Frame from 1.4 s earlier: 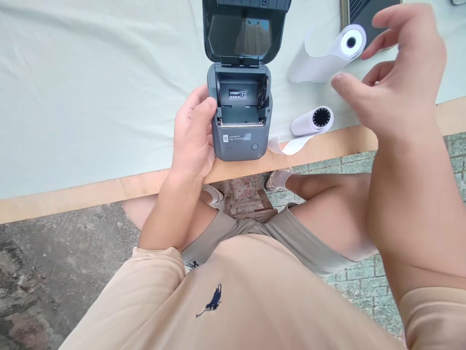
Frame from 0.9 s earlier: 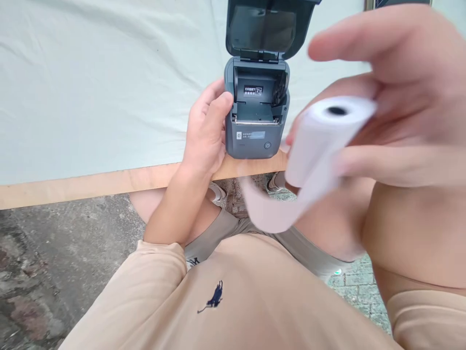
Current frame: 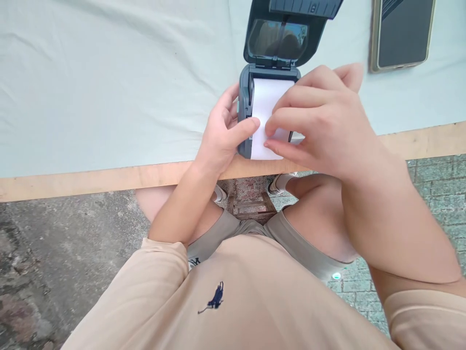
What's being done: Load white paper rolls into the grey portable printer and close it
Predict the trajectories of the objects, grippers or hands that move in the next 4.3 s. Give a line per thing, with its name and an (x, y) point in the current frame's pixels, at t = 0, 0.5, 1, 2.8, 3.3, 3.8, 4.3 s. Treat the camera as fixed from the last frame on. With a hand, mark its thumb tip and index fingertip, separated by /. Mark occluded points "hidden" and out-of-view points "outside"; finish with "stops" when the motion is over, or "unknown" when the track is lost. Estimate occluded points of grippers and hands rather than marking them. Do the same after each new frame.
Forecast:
grey portable printer: (267, 110) (271, 110) (268, 112) (258, 103) (264, 105) (267, 109) (265, 109)
white paper roll with wide black core: (331, 127) (331, 127) (331, 127) (331, 127) (329, 128) (291, 91) (275, 90)
white paper roll with narrow core: (272, 99) (268, 141) (266, 144) (401, 70) (387, 87) stops
left hand: (259, 113)/(255, 87) (255, 129)/(255, 86) (252, 98)/(255, 89) (232, 81)/(238, 102) (250, 88)/(253, 91) (255, 94)/(254, 89) (255, 97)/(250, 87)
right hand: (263, 133)/(276, 137) (308, 32)/(281, 16) (261, 122)/(269, 63) (368, 106)/(379, 79) (324, 147)/(325, 129) (282, 122)/(291, 77) (265, 105)/(275, 89)

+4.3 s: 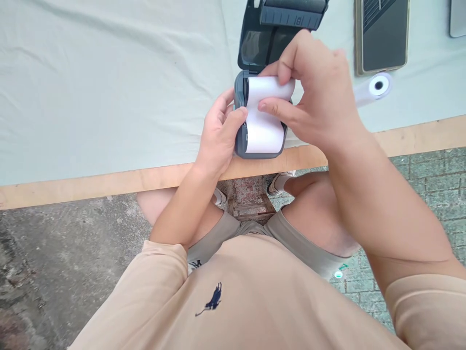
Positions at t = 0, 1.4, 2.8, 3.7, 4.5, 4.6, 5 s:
grey portable printer: (261, 112) (263, 116) (264, 118) (257, 100) (253, 102) (258, 109) (259, 108)
white paper roll with wide black core: (269, 94) (261, 146) (265, 111) (317, 125) stops
white paper roll with narrow core: (371, 89) (371, 89) (371, 89) (371, 89) (283, 108) (268, 97) (262, 99)
left hand: (251, 101)/(246, 92) (223, 95)/(251, 92) (249, 112)/(248, 90) (243, 93)/(235, 85) (247, 93)/(239, 85) (244, 96)/(238, 86) (252, 116)/(240, 85)
right hand: (261, 109)/(269, 93) (261, 124)/(273, 53) (275, 122)/(273, 117) unknown

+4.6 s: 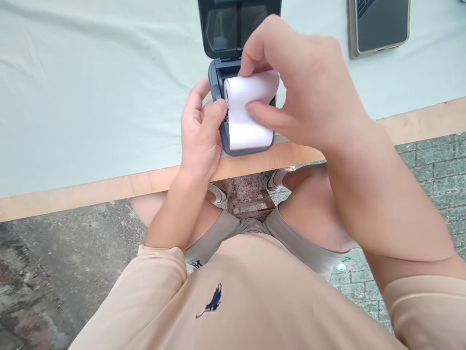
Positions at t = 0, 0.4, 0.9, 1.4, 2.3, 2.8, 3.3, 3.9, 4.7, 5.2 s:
white paper roll with wide black core: (311, 117) (311, 117) (311, 117) (311, 117) (311, 117) (311, 117) (311, 117) (312, 112) (253, 73) (252, 90)
white paper roll with narrow core: (251, 90) (244, 94) (254, 137) (246, 141) (247, 98) (252, 100) (388, 53) (374, 68) stops
left hand: (224, 91)/(219, 81) (234, 113)/(223, 79) (235, 133)/(224, 79) (231, 102)/(226, 85) (224, 96)/(221, 78) (229, 101)/(221, 80) (225, 92)/(219, 82) (223, 94)/(223, 82) (219, 89)/(229, 80) (228, 98)/(223, 84)
right hand: (262, 110)/(241, 85) (247, 117)/(253, 119) outside/(235, 14) (243, 117)/(240, 62) (258, 78)/(252, 89) (268, 112)/(252, 97) (364, 79)/(364, 48) (309, 124)/(312, 116) (257, 97)/(231, 25) (245, 111)/(243, 86)

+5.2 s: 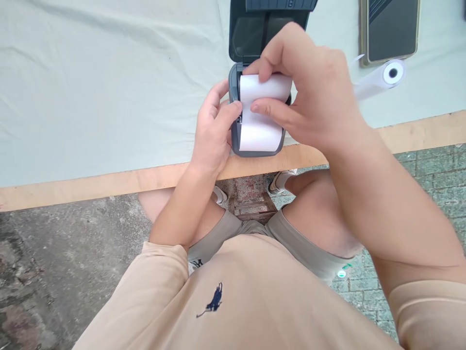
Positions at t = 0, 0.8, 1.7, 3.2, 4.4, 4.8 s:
grey portable printer: (258, 108) (263, 110) (263, 104) (252, 101) (258, 107) (261, 109)
white paper roll with wide black core: (265, 91) (265, 101) (262, 138) (319, 123) stops
white paper roll with narrow core: (381, 79) (381, 79) (381, 79) (381, 79) (262, 99) (264, 103)
left hand: (244, 97)/(238, 84) (251, 126)/(244, 80) (227, 85)/(236, 75) (233, 82)/(230, 79) (249, 111)/(245, 79) (251, 127)/(243, 78)

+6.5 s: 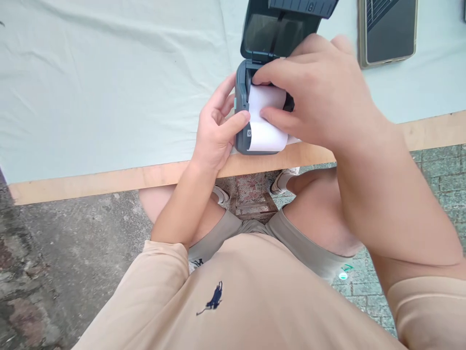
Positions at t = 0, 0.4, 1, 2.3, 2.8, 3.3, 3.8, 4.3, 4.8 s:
white paper roll with wide black core: (318, 123) (318, 123) (318, 123) (260, 95) (258, 98) (265, 100) (257, 138) stops
white paper roll with narrow core: (267, 101) (294, 58) (373, 83) stops
left hand: (245, 124)/(241, 72) (237, 112)/(237, 76) (242, 112)/(238, 75) (241, 111)/(241, 76) (242, 114)/(241, 77) (249, 133)/(243, 78) (239, 103)/(245, 82) (235, 90)/(239, 79) (231, 89)/(238, 76)
right hand: (271, 109)/(261, 93) (292, 91)/(266, 61) (367, 113)/(399, 43) (251, 104)/(260, 104) (259, 128)/(259, 111) unknown

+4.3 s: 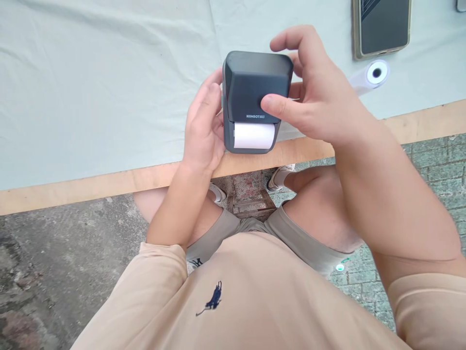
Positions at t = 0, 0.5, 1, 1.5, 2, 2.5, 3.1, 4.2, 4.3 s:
grey portable printer: (256, 101) (255, 101) (249, 98) (250, 98) (259, 107) (243, 93) (250, 96) (252, 105) (252, 104)
white paper roll with wide black core: (254, 135) (254, 135) (252, 77) (253, 87) (268, 102) (330, 87) (294, 142) stops
white paper roll with narrow core: (370, 76) (370, 76) (370, 76) (370, 76) (370, 76) (369, 76) (368, 77) (264, 83) (269, 81)
left hand: (226, 85)/(231, 73) (222, 83)/(230, 70) (213, 78)/(219, 68) (219, 77)/(223, 68) (248, 114)/(240, 71) (221, 84)/(212, 68) (228, 85)/(220, 66) (240, 99)/(229, 71) (239, 99)/(229, 70)
right hand: (259, 106)/(268, 62) (265, 124)/(264, 63) (311, 36)/(296, 86) (295, 45)/(269, 49) (270, 112)/(276, 104) (323, 116)/(321, 67) (350, 103)/(367, 69) (271, 102)/(259, 73) (273, 100)/(261, 69)

